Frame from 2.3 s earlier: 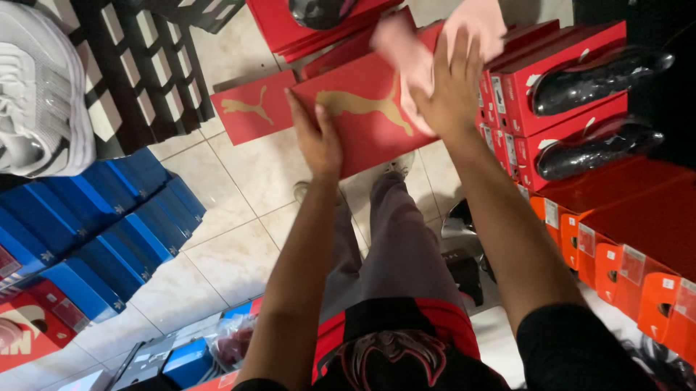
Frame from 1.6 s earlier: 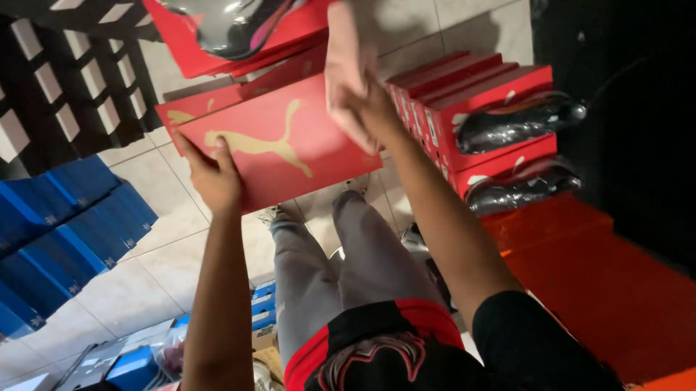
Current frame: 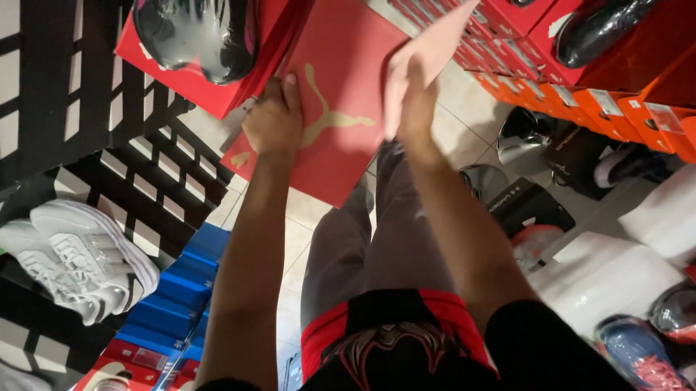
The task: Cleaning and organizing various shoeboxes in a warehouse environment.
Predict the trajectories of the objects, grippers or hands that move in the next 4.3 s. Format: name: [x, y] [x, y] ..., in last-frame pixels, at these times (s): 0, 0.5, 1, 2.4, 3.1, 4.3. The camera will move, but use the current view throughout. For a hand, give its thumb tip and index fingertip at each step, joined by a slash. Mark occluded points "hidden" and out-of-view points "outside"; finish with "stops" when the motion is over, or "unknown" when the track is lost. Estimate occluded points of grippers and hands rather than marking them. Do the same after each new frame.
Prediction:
pink cloth: [419, 60] [393, 115] [347, 218] [317, 191] [325, 203] [179, 81]
red Puma shoebox: [332, 103] [335, 114] [341, 115] [327, 107] [321, 109] [269, 81]
left hand: [288, 78]/[279, 88] [291, 83]/[280, 96] [292, 90]/[280, 97] [298, 202]/[290, 181] [306, 204]/[303, 191] [194, 71]/[158, 51]
right hand: [406, 81]/[404, 71] [401, 134]/[371, 121] [362, 213]/[345, 226] [343, 97]/[344, 0] [339, 100]/outside outside

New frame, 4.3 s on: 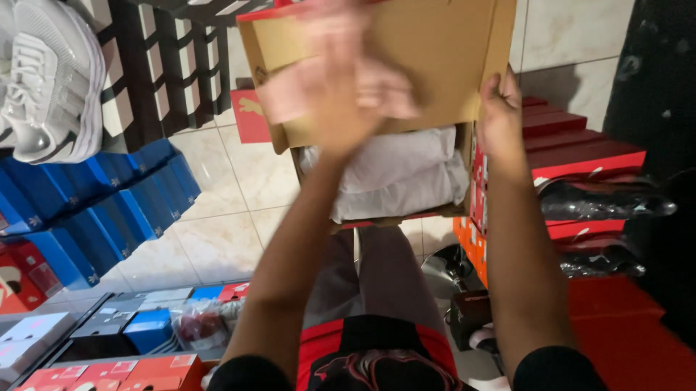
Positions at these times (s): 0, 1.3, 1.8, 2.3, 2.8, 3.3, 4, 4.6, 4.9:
pink cloth: [337, 76] [404, 66] [388, 57] [308, 62] [328, 77] [369, 54] [456, 61] [398, 101] [343, 137]
red Puma shoebox: [381, 125] [374, 120] [368, 121] [386, 120] [386, 119] [382, 115] [384, 118] [395, 128] [396, 138]
left hand: [353, 80]/[350, 48] [440, 79]/[454, 49] [432, 93]/[424, 33] [354, 81]/[329, 40] [378, 110]/[361, 62] [413, 76]/[392, 26] [487, 111]/[493, 55] [430, 140]/[431, 101] [338, 180]/[344, 170]
right hand: [493, 76]/[494, 52] [477, 112]/[478, 85] [471, 113]/[469, 87] [484, 107]/[479, 100] [488, 105]/[483, 97] [495, 96]/[477, 77] [511, 98]/[482, 73] [480, 124]/[518, 97] [497, 135]/[525, 141]

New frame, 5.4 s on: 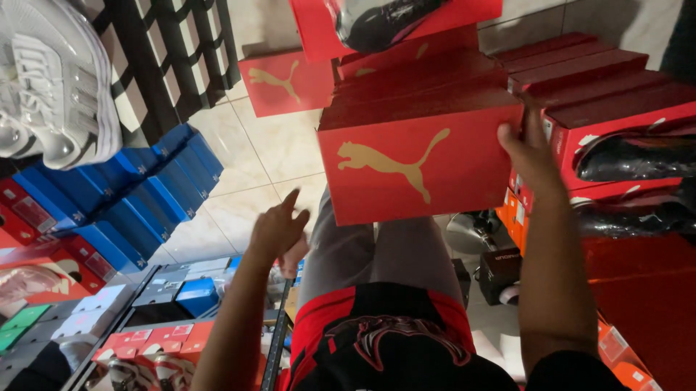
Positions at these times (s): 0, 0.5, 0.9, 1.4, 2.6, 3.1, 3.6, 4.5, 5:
pink cloth: [294, 254] [318, 221] [457, 245] [627, 110] [599, 104] [585, 107] [531, 59] [487, 70] [521, 47]
red Puma shoebox: [419, 161] [414, 168] [508, 151] outside outside [692, 31] [589, 25] [529, 36] [557, 17]
left hand: [306, 214]/[297, 192] [366, 183]/[344, 152] [486, 187]/[438, 142] [685, 63]/outside [657, 39]/[587, 1] [641, 40]/[574, 5] [556, 14]/[527, 18] [491, 81]/[486, 85] [542, 72]/[535, 79]
right hand: [505, 126]/[522, 92] [504, 124]/[513, 116] [647, 93]/[640, 97] outside outside outside outside [634, 35]/[624, 36] [664, 70]/[657, 61]

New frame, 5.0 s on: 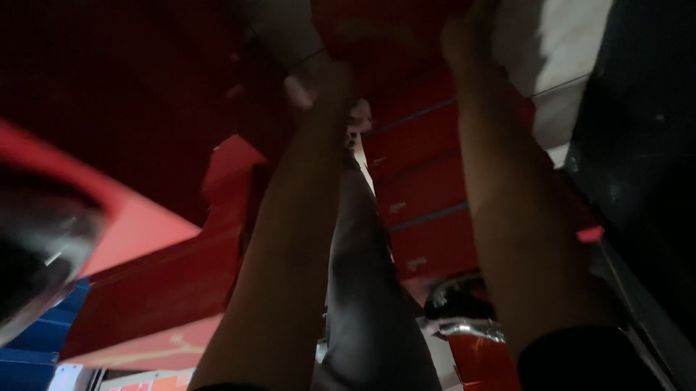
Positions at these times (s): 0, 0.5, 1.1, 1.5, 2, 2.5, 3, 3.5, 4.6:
pink cloth: [339, 106] [314, 321] outside [91, 266] [133, 214] [175, 176] [160, 206] [117, 380] outside
red Puma shoebox: hidden hidden [120, 161] [120, 161] [135, 165] [152, 155] [156, 185] [101, 350] [204, 255]
left hand: [373, 140]/[371, 145] [330, 370]/[310, 334] outside [93, 296]/[96, 290] [124, 227]/[116, 216] [110, 220]/[103, 217] [126, 240]/[110, 230] outside [129, 372]/[89, 364]
right hand: [517, 135]/[521, 105] [227, 280]/[239, 185] outside [69, 257]/[77, 258] [125, 212]/[121, 206] [166, 171]/[166, 169] [147, 199]/[146, 191] [107, 380]/[118, 377] outside

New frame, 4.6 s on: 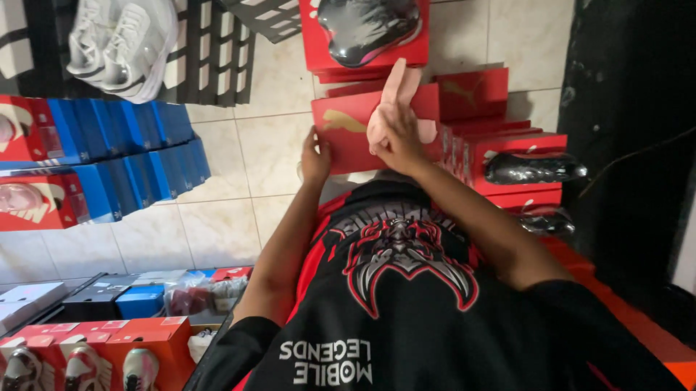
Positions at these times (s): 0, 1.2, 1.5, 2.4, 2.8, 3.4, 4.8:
pink cloth: [397, 109] [366, 109] [401, 95] [326, 95] [401, 85] [412, 91] [330, 116]
red Puma shoebox: [370, 128] [383, 132] [380, 133] [384, 145] [382, 140] [381, 146] [385, 138]
left hand: [324, 143]/[313, 127] [318, 137]/[317, 130] [314, 125]/[312, 122] [316, 123]/[312, 119] [314, 114]/[311, 109] [315, 117]/[311, 111] [287, 128]/[300, 113]
right hand: [369, 150]/[375, 113] [348, 146]/[348, 117] [370, 125]/[378, 94] [315, 96]/[315, 103] [391, 88]/[390, 89] [394, 92]/[397, 94] [317, 141]/[309, 123]

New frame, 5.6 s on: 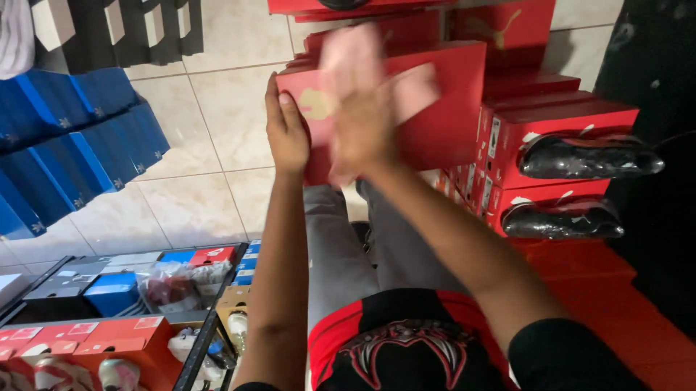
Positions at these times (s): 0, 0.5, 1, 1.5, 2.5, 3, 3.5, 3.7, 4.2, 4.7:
pink cloth: [364, 87] [376, 80] [454, 81] [460, 120] [413, 167] [438, 180] [436, 174] [393, 177] [431, 185] hidden
red Puma shoebox: [386, 117] [384, 117] [378, 121] [375, 117] [403, 122] [381, 120] [386, 116] [389, 128] stops
left hand: [282, 92]/[271, 74] [284, 88]/[277, 75] [301, 85]/[276, 75] [303, 86]/[282, 83] [373, 80]/[366, 41] [373, 79]/[355, 60] [380, 82]/[362, 62] [379, 88]/[360, 71] [378, 88]/[360, 69] [382, 92]/[362, 77]
right hand: [333, 146]/[342, 116] [344, 164]/[351, 91] [446, 67]/[484, 29] [461, 93]/[462, 76] [400, 171]/[390, 169] [432, 189]/[467, 180] [450, 173]/[467, 165] [404, 181]/[427, 166] [444, 188]/[461, 173] unknown

